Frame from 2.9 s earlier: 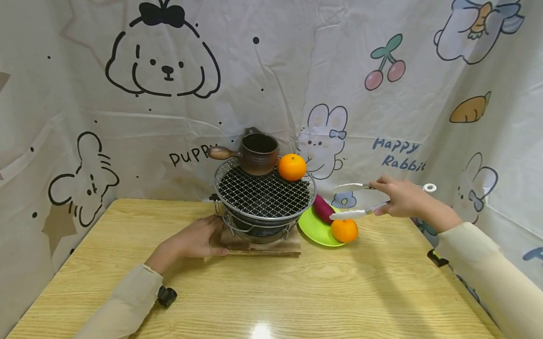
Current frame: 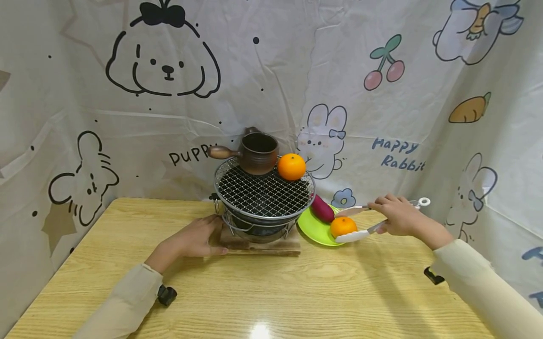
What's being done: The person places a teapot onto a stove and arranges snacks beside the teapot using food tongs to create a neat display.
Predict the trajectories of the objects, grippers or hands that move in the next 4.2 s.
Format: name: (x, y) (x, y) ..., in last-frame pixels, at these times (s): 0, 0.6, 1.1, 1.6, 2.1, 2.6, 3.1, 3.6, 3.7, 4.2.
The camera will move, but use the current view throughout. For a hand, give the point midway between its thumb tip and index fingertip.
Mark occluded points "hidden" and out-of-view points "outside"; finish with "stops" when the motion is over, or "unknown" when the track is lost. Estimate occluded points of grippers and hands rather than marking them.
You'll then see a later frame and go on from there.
white-tipped metal food tongs: (372, 228) (371, 226) (370, 225) (369, 223) (368, 216) (367, 212) (365, 208) (364, 198) (364, 196) (363, 194)
orange: (344, 229) (343, 228) (341, 224) (339, 223) (337, 212) (336, 207) (336, 198) (336, 184) (336, 182) (335, 178)
right hand: (367, 217) (367, 217) (366, 214) (365, 213) (364, 204) (364, 201) (365, 194) (366, 185) (366, 184) (367, 180)

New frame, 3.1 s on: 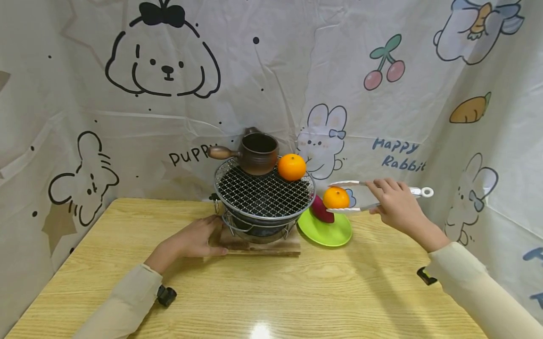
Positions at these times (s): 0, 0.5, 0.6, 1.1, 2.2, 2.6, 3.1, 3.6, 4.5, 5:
white-tipped metal food tongs: (366, 208) (365, 199) (365, 196) (364, 194) (365, 182) (363, 179) (358, 175) (354, 173) (342, 168) (338, 170)
orange: (336, 199) (337, 185) (337, 183) (336, 178) (335, 162) (333, 158) (326, 151) (320, 148) (307, 139) (300, 141)
right hand: (365, 195) (367, 186) (367, 184) (367, 181) (369, 170) (368, 167) (362, 163) (356, 160) (346, 155) (342, 156)

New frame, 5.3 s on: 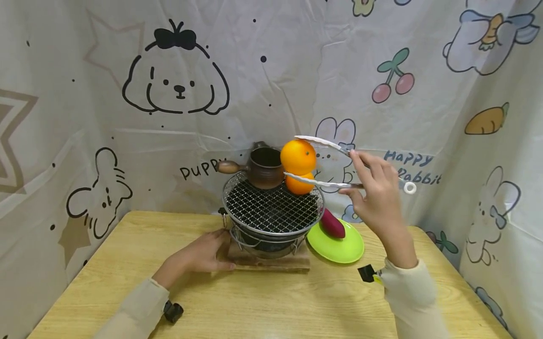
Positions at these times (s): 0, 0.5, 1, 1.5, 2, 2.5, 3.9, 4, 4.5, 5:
white-tipped metal food tongs: (342, 186) (335, 189) (330, 193) (324, 198) (315, 202) (310, 205) (296, 210) stops
orange: (298, 158) (291, 160) (286, 163) (279, 171) (268, 179) (263, 185) (248, 194) (248, 194) (251, 194) (254, 194)
right hand: (342, 171) (336, 174) (333, 178) (327, 183) (317, 187) (310, 190) (296, 196) (296, 196) (297, 196) (300, 194)

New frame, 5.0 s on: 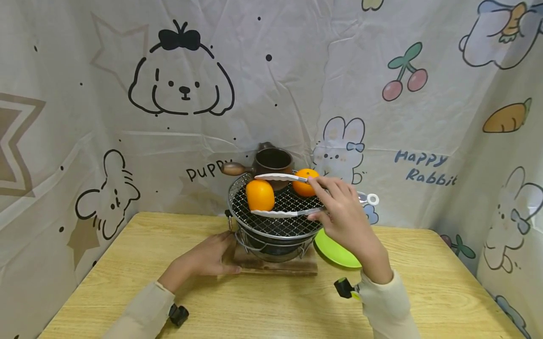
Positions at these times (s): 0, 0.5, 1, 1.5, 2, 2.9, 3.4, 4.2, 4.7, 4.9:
white-tipped metal food tongs: (306, 212) (297, 212) (289, 214) (288, 212) (296, 212) (289, 212) stops
orange: (260, 196) (252, 195) (249, 195) (248, 195) (257, 194) (252, 194) stops
right hand: (307, 196) (297, 197) (289, 199) (290, 197) stops

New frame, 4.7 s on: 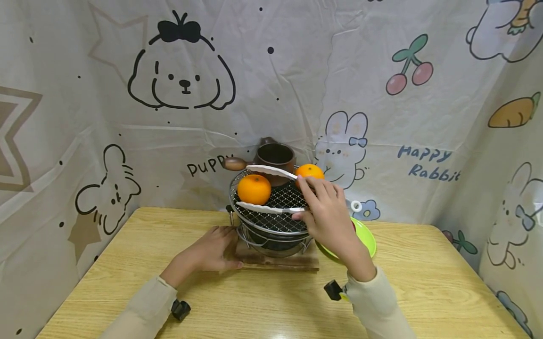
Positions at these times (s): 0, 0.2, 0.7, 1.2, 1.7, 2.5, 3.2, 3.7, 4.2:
white-tipped metal food tongs: (292, 210) (293, 209) (305, 204) (345, 190) (371, 188) (381, 195) (382, 203) (384, 213) (380, 218)
right hand: (294, 194) (295, 194) (307, 190) (348, 177) (377, 174) (383, 182) (385, 190) (385, 199) (380, 204)

